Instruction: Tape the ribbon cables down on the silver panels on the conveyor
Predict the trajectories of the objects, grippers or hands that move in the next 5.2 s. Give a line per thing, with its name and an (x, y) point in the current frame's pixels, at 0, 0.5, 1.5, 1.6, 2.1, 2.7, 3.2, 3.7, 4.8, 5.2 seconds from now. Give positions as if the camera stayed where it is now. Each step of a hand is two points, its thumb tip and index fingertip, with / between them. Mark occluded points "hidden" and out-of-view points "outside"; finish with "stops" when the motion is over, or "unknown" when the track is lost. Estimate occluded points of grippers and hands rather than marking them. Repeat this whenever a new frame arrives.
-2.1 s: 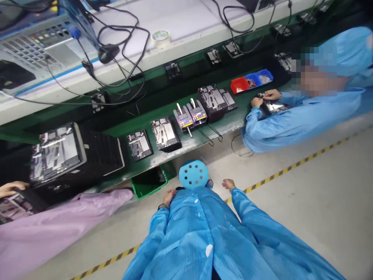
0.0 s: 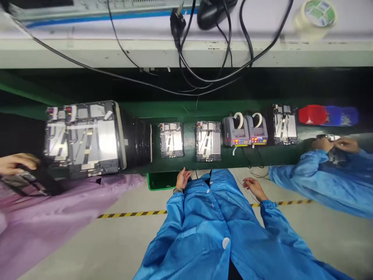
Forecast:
short white tape strip: hidden (254, 156) (254, 156) (254, 156) (254, 156) (254, 156) (260, 156) (264, 162) (216, 133) (215, 133)
short white tape strip: hidden hidden hidden hidden hidden hidden (253, 155) (254, 162) (224, 129) (225, 126)
left hand: (185, 168)/(187, 170) (185, 169)/(187, 176) (192, 151)/(192, 154) (193, 149)/(192, 152) (197, 150)/(197, 152) (197, 151)/(197, 152) (197, 150)/(197, 151) (197, 147)/(195, 146) (217, 135)/(215, 129) (217, 136)/(214, 130)
right hand: (246, 181)/(244, 181) (240, 169)/(239, 172) (255, 157)/(255, 158) (254, 155)/(256, 158) (253, 154)/(254, 156) (254, 152)/(254, 156) (257, 156)/(259, 158) (255, 161)/(260, 163) (223, 142)/(223, 129) (223, 138)/(225, 126)

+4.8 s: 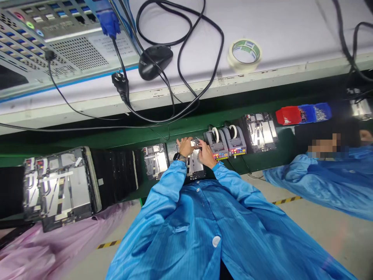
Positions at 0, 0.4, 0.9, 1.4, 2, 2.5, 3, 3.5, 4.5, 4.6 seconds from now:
short white tape strip: (200, 140) (200, 137) hidden hidden hidden hidden hidden (198, 147) (177, 147) (180, 146)
left hand: (196, 146)/(194, 139) (196, 146)/(193, 140) (197, 147)/(191, 140) (197, 147)/(191, 140) (197, 147)/(192, 139) (198, 146)/(191, 140) (196, 148)/(192, 140) (179, 143)/(178, 139) (186, 143)/(185, 142) (184, 145)/(182, 145)
right hand: (202, 152)/(199, 140) (201, 148)/(200, 137) (201, 146)/(195, 138) (199, 146)/(194, 136) (196, 147)/(195, 133) (198, 143)/(197, 132) (198, 149)/(202, 137) (195, 150)/(198, 139) (182, 149)/(173, 141) (182, 149)/(175, 140)

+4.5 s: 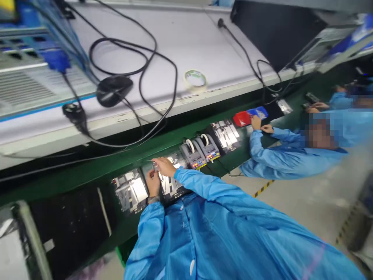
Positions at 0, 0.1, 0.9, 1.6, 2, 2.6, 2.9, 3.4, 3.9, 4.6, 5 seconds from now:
short white tape strip: (155, 167) (158, 166) (158, 166) (161, 178) (158, 175) (161, 174) (160, 174) (161, 174) (160, 175) (160, 168) (160, 167)
left hand: (164, 160)/(164, 160) (163, 163)/(161, 164) (159, 168)/(156, 169) (159, 169)/(154, 165) (158, 170)/(152, 164) unknown
right hand: (161, 168)/(150, 162) (161, 168)/(151, 160) (164, 168)/(157, 161) (167, 175)/(163, 172) (164, 172)/(160, 171) (165, 169)/(160, 170) (166, 168)/(160, 170) (166, 168)/(160, 170) (164, 171)/(161, 173) (164, 169)/(160, 170) (161, 169)/(159, 171)

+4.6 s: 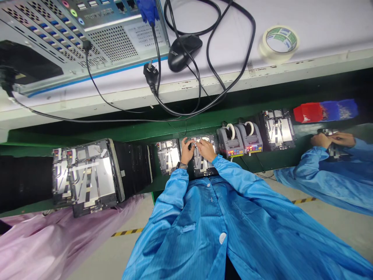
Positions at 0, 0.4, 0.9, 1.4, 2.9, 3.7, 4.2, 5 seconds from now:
long white tape strip: (231, 159) (231, 159) (231, 159) (231, 159) (231, 159) (231, 159) (235, 160) (214, 161)
left hand: (194, 145)/(195, 142) (194, 144)/(195, 142) (194, 145)/(195, 142) (194, 144)/(195, 142) (196, 144)/(195, 141) (195, 141)/(192, 136) (188, 156)/(184, 154) (191, 155)/(189, 154)
right hand: (198, 146)/(194, 146) (197, 145)/(194, 147) (197, 145)/(194, 146) (199, 146)/(194, 149) (213, 159)/(208, 158) (239, 161)/(237, 160) (235, 162)/(233, 163) (221, 164)/(221, 168)

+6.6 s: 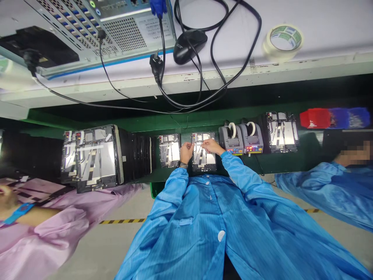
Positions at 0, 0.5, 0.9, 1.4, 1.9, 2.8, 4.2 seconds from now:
left hand: (194, 144)/(192, 145) (194, 145)/(192, 146) (194, 145)/(192, 146) (194, 145)/(192, 146) (194, 146)/(192, 146) (194, 145)/(193, 148) (184, 152)/(187, 153)
right hand: (201, 146)/(203, 148) (203, 146)/(203, 149) (203, 147)/(204, 150) (206, 145)/(207, 149) (206, 145)/(207, 147) (224, 157)/(224, 162) (207, 167)/(210, 154)

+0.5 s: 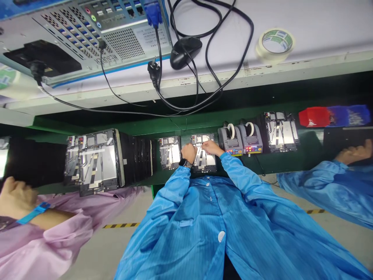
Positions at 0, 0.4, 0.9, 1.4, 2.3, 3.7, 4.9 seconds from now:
silver panel with ribbon cables: (203, 153) (203, 153) (203, 153) (203, 153) (203, 153) (199, 155) (173, 159)
left hand: (193, 147)/(192, 148) (194, 147)/(192, 147) (194, 147)/(192, 147) (194, 147)/(192, 147) (194, 146)/(193, 149) (184, 153)/(187, 155) (157, 159)/(162, 165)
right hand: (202, 148)/(203, 150) (203, 148)/(204, 151) (206, 147)/(207, 150) (206, 146)/(207, 149) (223, 158)/(224, 163) (207, 168)/(210, 155) unknown

